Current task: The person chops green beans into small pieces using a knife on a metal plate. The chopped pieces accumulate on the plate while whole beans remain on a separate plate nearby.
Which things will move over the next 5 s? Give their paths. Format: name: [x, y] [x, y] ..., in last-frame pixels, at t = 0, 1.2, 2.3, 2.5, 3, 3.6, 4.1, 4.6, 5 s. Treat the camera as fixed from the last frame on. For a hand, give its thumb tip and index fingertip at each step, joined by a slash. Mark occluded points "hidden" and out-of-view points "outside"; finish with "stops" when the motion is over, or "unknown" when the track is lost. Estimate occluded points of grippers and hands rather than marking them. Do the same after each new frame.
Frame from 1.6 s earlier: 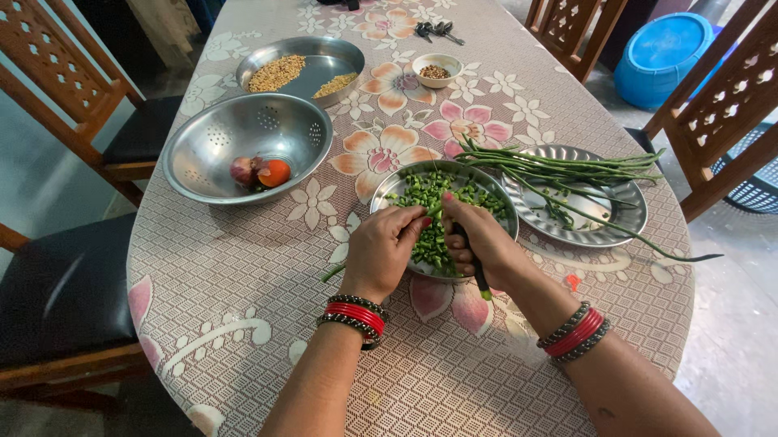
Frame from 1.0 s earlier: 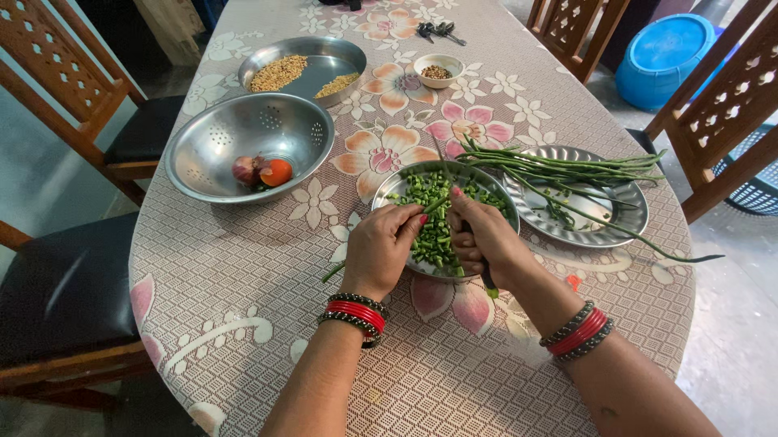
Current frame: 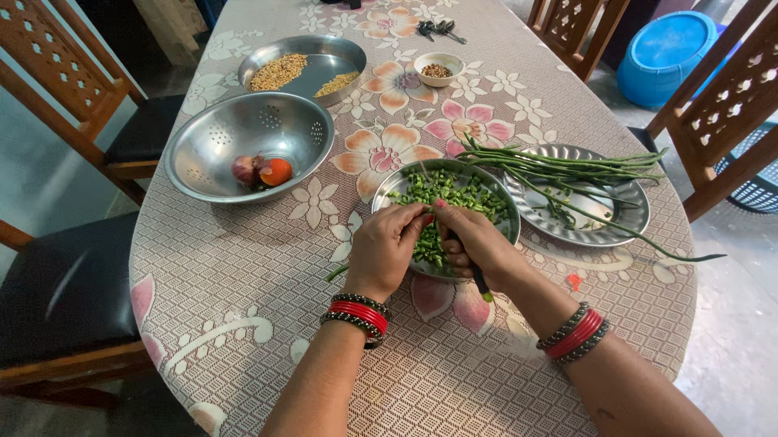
knife with black and green handle: [456, 231] [459, 227] [459, 226] [456, 220] [470, 193] [447, 218] [454, 227] [454, 216] [457, 221]
long green bean: [382, 243] [391, 237] [419, 220] [420, 219] [406, 217] [424, 215] stops
right hand: [444, 199]/[451, 233] [449, 194]/[454, 228] [448, 200]/[455, 231] [447, 198]/[457, 233] [470, 210]/[482, 192] [440, 207]/[444, 231] [442, 202]/[456, 236] [449, 201]/[454, 230] [450, 196]/[460, 232]

